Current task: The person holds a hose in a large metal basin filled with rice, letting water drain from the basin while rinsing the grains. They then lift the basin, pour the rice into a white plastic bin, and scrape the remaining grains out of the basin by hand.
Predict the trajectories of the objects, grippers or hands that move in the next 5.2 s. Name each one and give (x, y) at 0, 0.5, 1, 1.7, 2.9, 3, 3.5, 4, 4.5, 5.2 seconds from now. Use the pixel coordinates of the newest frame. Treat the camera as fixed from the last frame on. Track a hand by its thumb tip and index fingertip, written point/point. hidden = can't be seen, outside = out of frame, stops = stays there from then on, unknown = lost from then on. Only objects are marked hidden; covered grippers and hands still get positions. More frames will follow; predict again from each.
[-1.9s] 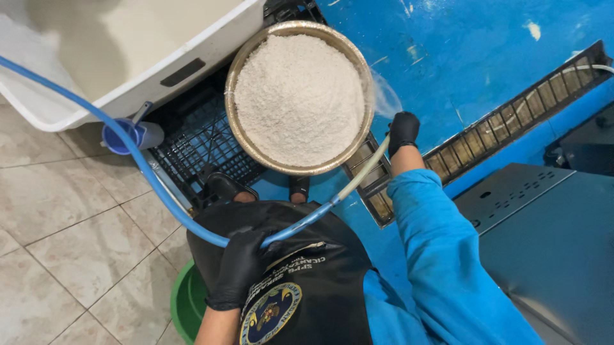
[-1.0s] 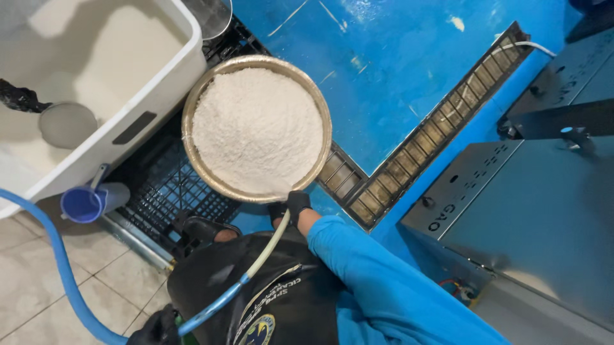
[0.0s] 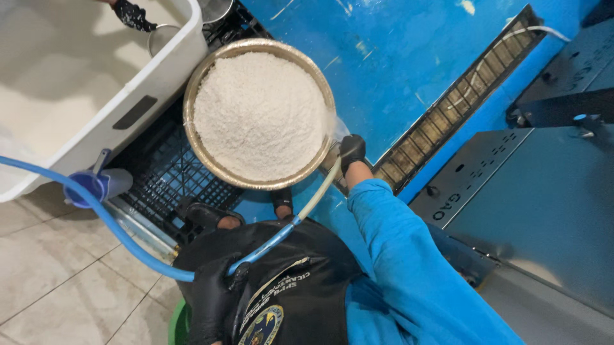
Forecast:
blue water hose with pale end: (161, 268) (152, 268) (115, 308) (151, 289) (125, 307) (113, 316) (99, 327) (149, 287) (172, 269) (146, 306)
left hand: (246, 267)/(238, 255) (230, 267)/(225, 258) (186, 294)/(182, 291) (239, 286)/(227, 276) (200, 294)/(191, 294) (191, 304)/(180, 304) (178, 317)/(174, 311) (242, 291)/(231, 270) (255, 277)/(258, 254) (205, 295)/(200, 288)
right hand: (340, 139)/(341, 141) (315, 169)/(319, 167) (271, 175)/(273, 178) (309, 167)/(313, 167) (299, 164)/(303, 166) (288, 170)/(293, 170) (273, 163)/(274, 163) (327, 136)/(326, 143) (344, 114)/(345, 119) (294, 114)/(292, 117)

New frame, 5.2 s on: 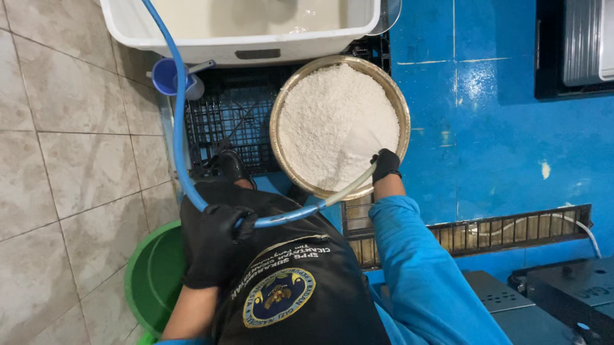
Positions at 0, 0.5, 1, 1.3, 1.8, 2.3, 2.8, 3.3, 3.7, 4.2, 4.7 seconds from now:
blue water hose with pale end: (191, 193) (148, 206) (159, 200) (184, 190) (223, 180) (225, 180) (211, 186) (201, 194) (201, 196) (196, 201) (174, 218)
left hand: (254, 219)/(253, 211) (206, 222)/(203, 223) (221, 222)/(218, 219) (254, 231)/(251, 215) (292, 225)/(300, 212) (302, 226)/(307, 207) (290, 228)/(299, 215) (265, 227)/(269, 215) (264, 226)/(263, 210) (255, 224)/(256, 207) (234, 239)/(228, 220)
right hand: (384, 144)/(381, 144) (342, 132)/(340, 133) (355, 119)/(352, 118) (384, 135)/(382, 134) (423, 161)/(416, 161) (435, 143)/(426, 143) (418, 129)/(409, 135) (401, 107)/(393, 108) (387, 91)/(381, 92) (362, 91)/(364, 99) (330, 99)/(332, 105)

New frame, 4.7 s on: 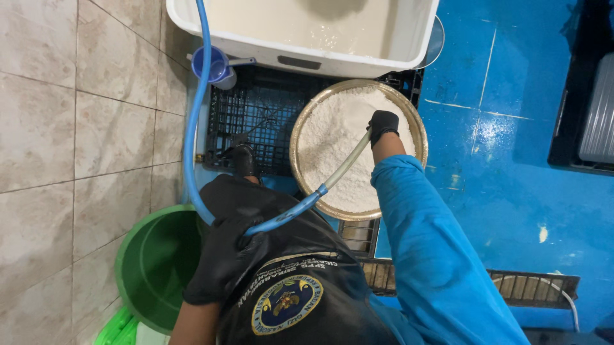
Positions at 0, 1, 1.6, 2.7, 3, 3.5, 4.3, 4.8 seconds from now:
blue water hose with pale end: (198, 203) (159, 222) (224, 216) (224, 203) (255, 200) (234, 190) (267, 201) (276, 207)
left hand: (262, 239)/(260, 219) (216, 266)/(211, 247) (282, 268)/(283, 249) (278, 246)/(275, 241) (310, 262)/(317, 237) (285, 249)/(285, 235) (317, 260)/(322, 240) (333, 264)/(329, 247)
right hand: (368, 120)/(368, 126) (335, 143)/(335, 143) (409, 169)/(401, 171) (374, 198)/(373, 201) (420, 201)/(414, 199) (380, 208)/(383, 213) (416, 214)/(413, 212) (447, 229)/(442, 223)

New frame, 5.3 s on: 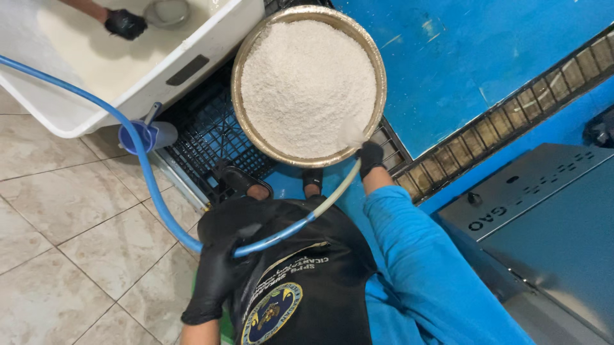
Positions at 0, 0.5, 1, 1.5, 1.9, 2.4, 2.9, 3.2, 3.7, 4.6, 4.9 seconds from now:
blue water hose with pale end: (178, 232) (151, 247) (194, 219) (189, 219) (179, 232) (163, 249) (158, 265) (152, 278) (141, 297) (131, 295) (145, 268)
left hand: (252, 257)/(248, 236) (228, 268)/(220, 255) (272, 236)/(267, 221) (266, 227)/(264, 216) (252, 240)/(246, 226) (224, 263)/(221, 243) (210, 274)/(205, 260) (201, 285)/(190, 271) (192, 307)/(179, 294) (199, 303)/(190, 286) (208, 280)/(198, 263)
right hand: (354, 142)/(356, 144) (327, 150)/(322, 155) (378, 141)/(379, 144) (396, 95)/(389, 96) (367, 84)/(370, 82) (330, 79)/(332, 70) (294, 63)/(296, 64) (271, 72)/(270, 66) (241, 99)/(243, 97) (259, 110)/(255, 106) (294, 86)/(291, 86)

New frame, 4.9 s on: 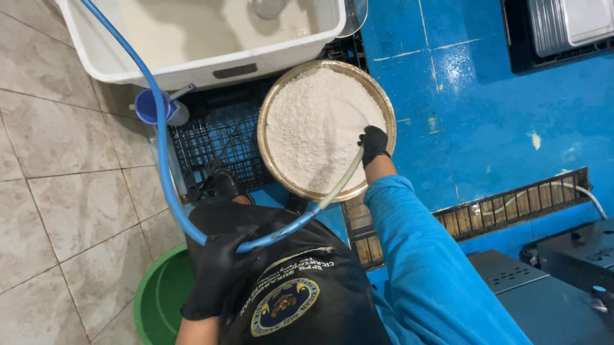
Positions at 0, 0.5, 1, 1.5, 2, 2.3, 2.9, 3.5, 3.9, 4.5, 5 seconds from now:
blue water hose with pale end: (185, 223) (209, 212) (194, 216) (151, 235) (141, 233) (169, 220) (209, 208) (155, 227) (149, 234) (218, 209) (189, 207)
left hand: (260, 251)/(254, 233) (289, 242)/(286, 227) (268, 247)/(260, 225) (207, 245)/(202, 245) (199, 246)/(194, 245) (238, 247)/(229, 231) (284, 244)/(282, 229) (202, 247)/(205, 244) (207, 251)/(202, 247) (288, 245)/(288, 227) (250, 233)/(249, 228)
right hand: (365, 118)/(361, 118) (398, 141)/(392, 145) (377, 145)/(377, 150) (325, 149)/(326, 148) (324, 149)/(323, 146) (346, 149)/(344, 152) (393, 172)/(393, 174) (337, 146)/(336, 146) (319, 170)/(324, 169) (395, 163)/(395, 166) (363, 180)/(367, 181)

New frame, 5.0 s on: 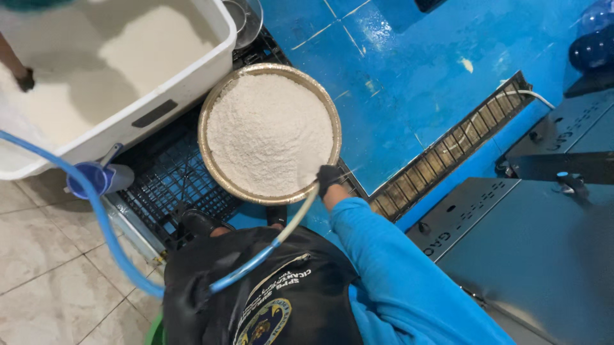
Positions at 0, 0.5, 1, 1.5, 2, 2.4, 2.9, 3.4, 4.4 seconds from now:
blue water hose with pale end: (139, 280) (90, 313) (127, 284) (164, 250) (126, 279) (111, 314) (125, 300) (167, 261) (113, 309)
left hand: (208, 280)/(207, 274) (147, 317)/(154, 315) (199, 287)/(192, 284) (240, 260)/(235, 242) (196, 278)/(193, 273) (179, 308)/(173, 302) (199, 290)/(194, 290) (242, 264)/(240, 247) (171, 300)/(166, 291)
right hand: (312, 176)/(316, 175) (262, 184)/(264, 182) (291, 178)/(295, 178) (338, 163)/(338, 166) (296, 168)/(292, 171) (262, 177)/(264, 177) (278, 181)/(278, 183) (336, 175)/(337, 178) (288, 155)/(284, 156)

